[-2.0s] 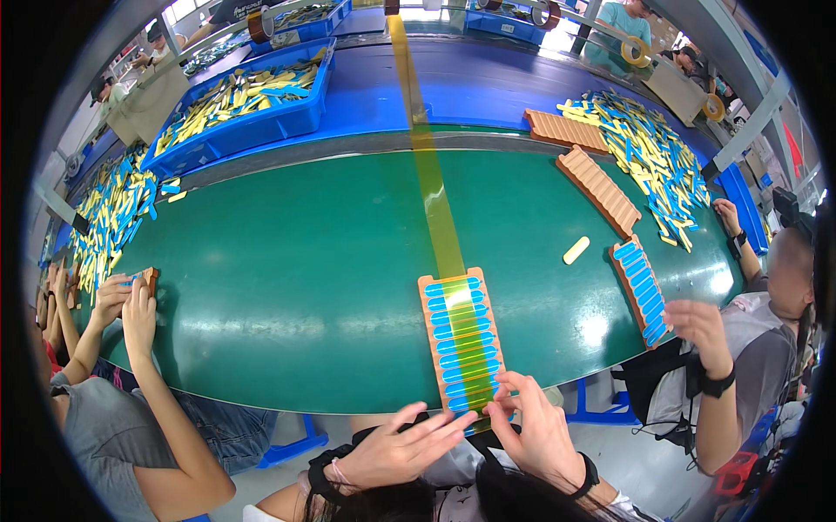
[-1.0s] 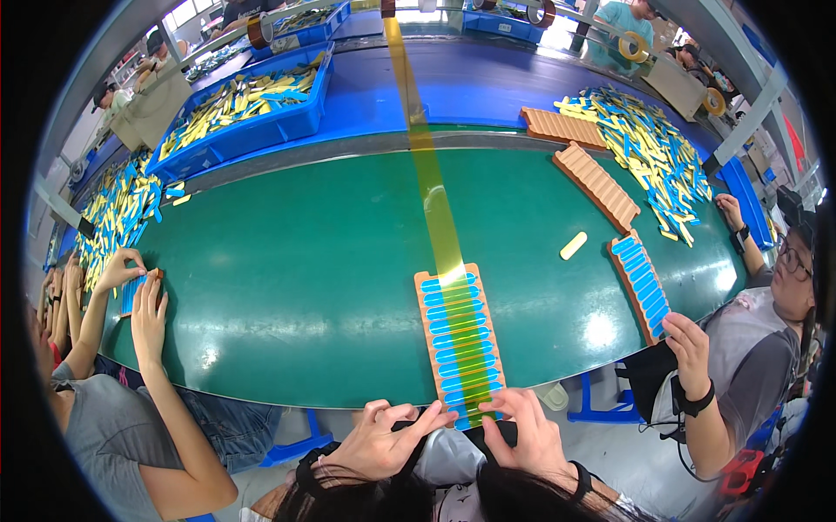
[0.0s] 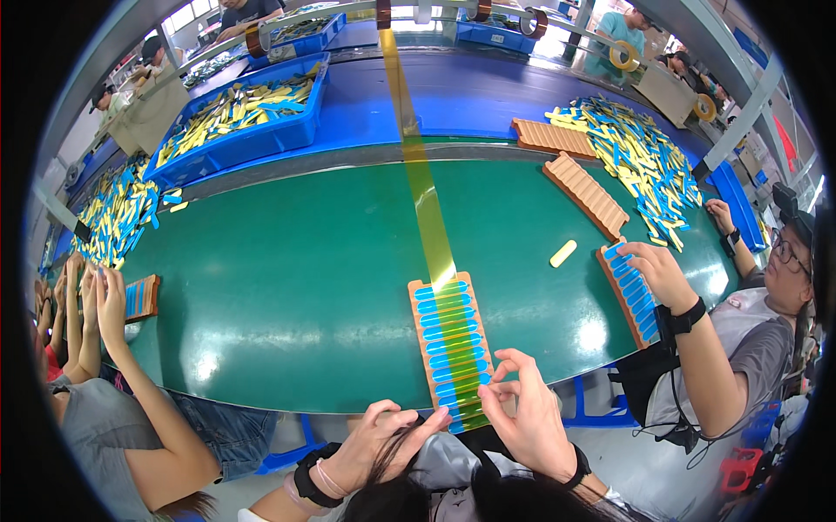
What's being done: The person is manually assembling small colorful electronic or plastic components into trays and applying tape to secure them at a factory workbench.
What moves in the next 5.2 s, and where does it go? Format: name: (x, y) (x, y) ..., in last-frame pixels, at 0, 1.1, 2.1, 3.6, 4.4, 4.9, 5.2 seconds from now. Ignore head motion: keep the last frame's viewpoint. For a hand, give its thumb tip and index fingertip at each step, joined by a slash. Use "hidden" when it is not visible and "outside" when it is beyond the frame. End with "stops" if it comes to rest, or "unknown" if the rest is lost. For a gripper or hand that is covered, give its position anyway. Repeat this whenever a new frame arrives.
yellow tape strip with blue pieces: (449, 303) (449, 301) (450, 299) (447, 264) (471, 287) stops
brown grooved tray: (451, 346) (451, 346) (451, 346) (451, 346) (349, 254) (122, 280) (122, 280)
left hand: (417, 437)/(441, 412) (444, 387)/(419, 286) (436, 294)/(392, 224) (421, 156)/(438, 121) (327, 300)/(360, 246) (344, 258)/(337, 222) (441, 299)/(423, 275)
right hand: (483, 393)/(500, 355) (474, 399)/(490, 358) (473, 400)/(487, 358) (505, 314)/(489, 271) (555, 355)/(568, 314) (623, 362)/(670, 335) (623, 359)/(678, 316)

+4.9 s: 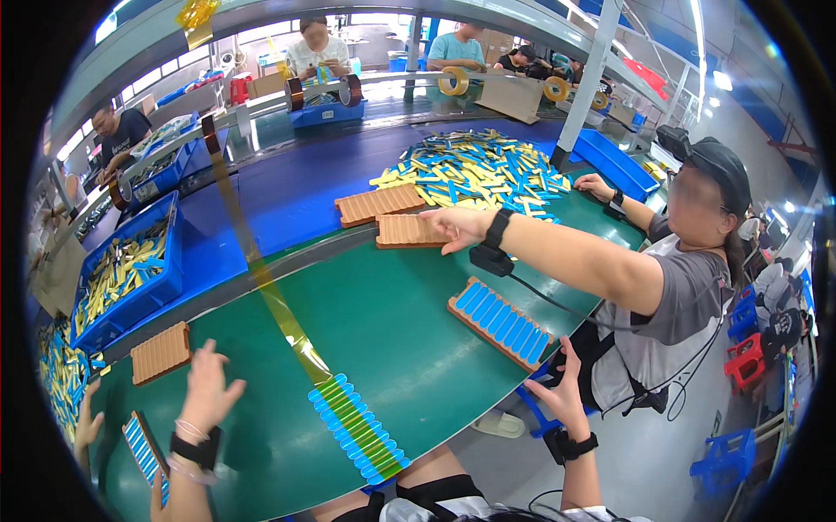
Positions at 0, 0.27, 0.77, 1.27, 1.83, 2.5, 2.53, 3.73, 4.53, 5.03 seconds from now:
yellow tape strip with blue pieces: (330, 390) (330, 390) (306, 408) (229, 440) (237, 434) (247, 435) (247, 436) (259, 435) stops
brown grooved tray: (500, 324) (501, 326) (454, 378) (327, 423) (318, 426) (317, 425) (317, 425) (324, 424) stops
left hand: (238, 389)/(221, 360) (320, 404)/(299, 388) (289, 407)/(296, 397) (217, 432)/(229, 424) (229, 434)/(241, 424) (236, 434)/(251, 423) (236, 434)/(252, 424) (248, 436)/(260, 422) (255, 435)/(267, 424) (247, 430)/(258, 420)
right hand: (531, 384)/(570, 338) (529, 383)/(571, 318) (482, 439)/(523, 376) (359, 489)/(391, 431) (382, 443)/(343, 420) (407, 442)/(365, 422) (410, 450)/(368, 432) (351, 396)/(311, 380) (357, 401)/(337, 384) (335, 405)/(327, 390)

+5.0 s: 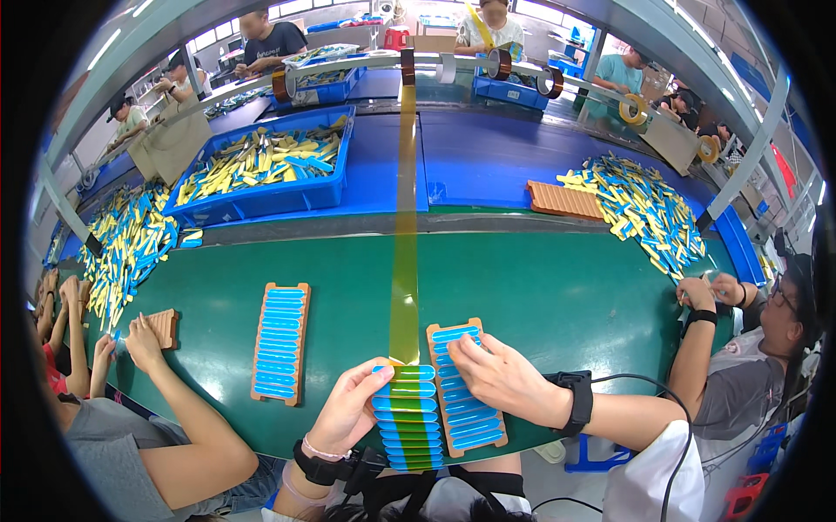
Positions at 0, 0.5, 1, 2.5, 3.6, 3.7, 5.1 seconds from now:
yellow tape strip with blue pieces: (405, 378) (433, 387) (481, 374) (478, 374) (475, 371) (476, 367) (435, 334)
brown grooved tray: (466, 388) (477, 404) (477, 404) (477, 404) (477, 404) (477, 404) (497, 401)
left hand: (387, 372)/(401, 365) (428, 381)/(428, 384) (470, 492)/(459, 481) (469, 488)/(494, 479) (458, 285)/(424, 268) (459, 275)/(434, 267) (427, 236)/(423, 221)
right hand: (480, 373)/(477, 357) (444, 377)/(444, 384) (503, 491)/(500, 487) (502, 468)/(528, 455) (486, 453)/(511, 431) (484, 453)/(510, 432) (492, 364)/(499, 322)

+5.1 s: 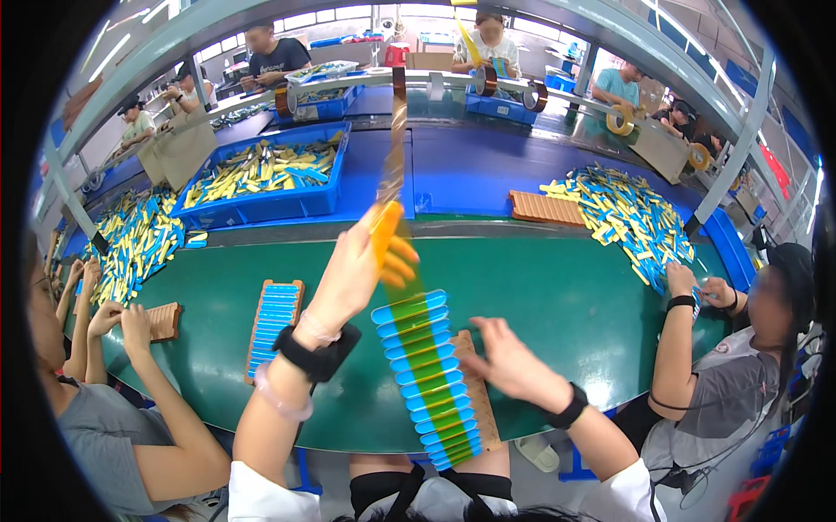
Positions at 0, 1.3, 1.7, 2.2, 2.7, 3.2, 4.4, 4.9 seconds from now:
yellow tape strip with blue pieces: (410, 320) (407, 366) (407, 366) (430, 370) (446, 358) (467, 348) (448, 365) (450, 359)
brown grooved tray: (473, 389) (594, 251) stops
brown grooved tray: (274, 330) (274, 330) (274, 330) (274, 330) (273, 338) (376, 365) (441, 410) (450, 397)
left hand: (406, 232)/(406, 221) outside outside outside (307, 384)/(241, 364) (412, 418)/(342, 379) (440, 484)/(421, 445) (442, 473)/(426, 433)
right hand: (473, 360)/(481, 320) (538, 322)/(513, 288) (456, 338)/(463, 330) (437, 355)/(431, 360) (459, 339)/(454, 343) (478, 334)/(472, 336) (478, 468)/(484, 453) (479, 463)/(501, 455)

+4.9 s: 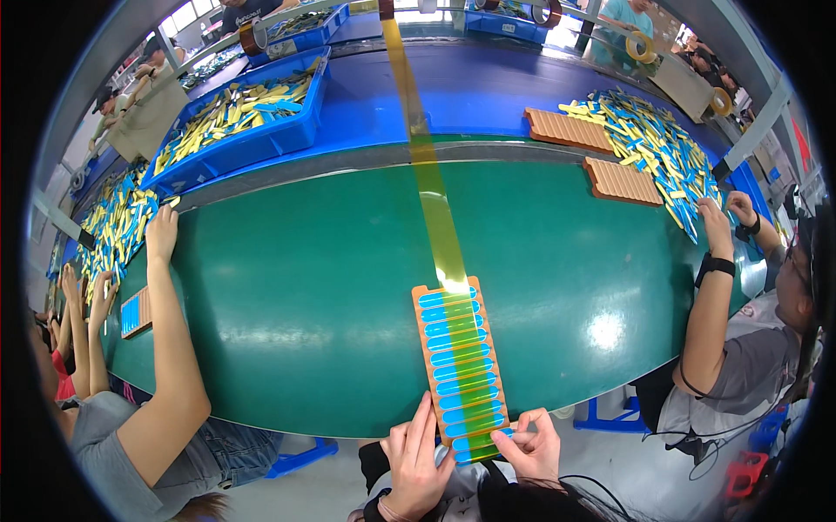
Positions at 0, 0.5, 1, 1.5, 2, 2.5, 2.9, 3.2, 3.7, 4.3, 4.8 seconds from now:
yellow tape strip with blue pieces: (458, 313) (451, 316) (451, 315) (452, 311) (453, 304) (448, 304) (450, 298) (448, 298) (451, 304) (521, 294) (474, 304)
brown grooved tray: (460, 361) (455, 362) (457, 360) (457, 360) (457, 360) (457, 360) (457, 360) (457, 360) (457, 360) (458, 365) (264, 221)
left hand: (453, 447)/(433, 405) (448, 447)/(430, 405) (447, 451)/(483, 443) (444, 447)/(473, 431) (415, 429)/(433, 397) (392, 381)/(416, 355) (409, 203)/(407, 202) (429, 181)/(439, 190) (431, 194)/(442, 200) (445, 350)/(482, 334) (244, 249)/(257, 200)
right hand: (495, 437)/(519, 426) (489, 434)/(515, 425) (490, 433)/(517, 424) (513, 404)/(527, 391) (472, 422)/(499, 408) (470, 431)/(495, 415) (460, 421)/(486, 408) (458, 411)/(479, 393) (453, 252)/(467, 213) (589, 336)/(558, 306) (635, 358)/(676, 308)

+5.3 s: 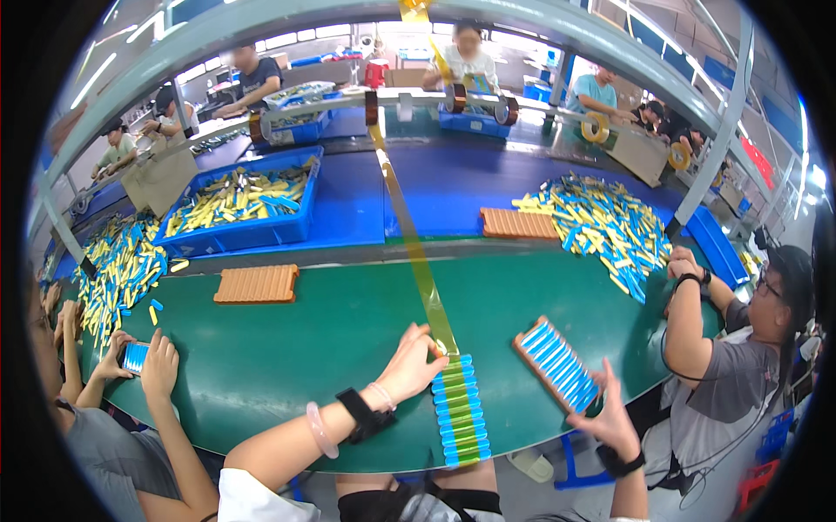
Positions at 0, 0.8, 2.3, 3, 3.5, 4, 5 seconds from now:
yellow tape strip with blue pieces: (451, 368) (356, 374) (429, 384) (428, 391) (440, 393) (424, 385) (423, 365)
brown grooved tray: (558, 367) (386, 362) (407, 408) (422, 416) stops
left hand: (452, 364)/(435, 358) (338, 365)/(347, 370) (410, 477)/(389, 448) (417, 495)/(399, 447) (411, 489)/(441, 483) (401, 489)/(426, 465) (405, 264)/(411, 277)
right hand: (571, 423)/(611, 360) (392, 408)/(414, 373) (448, 486)/(462, 472) (451, 482)/(474, 471) (448, 478)/(476, 469) (485, 448)/(494, 442) (405, 462)/(436, 439)

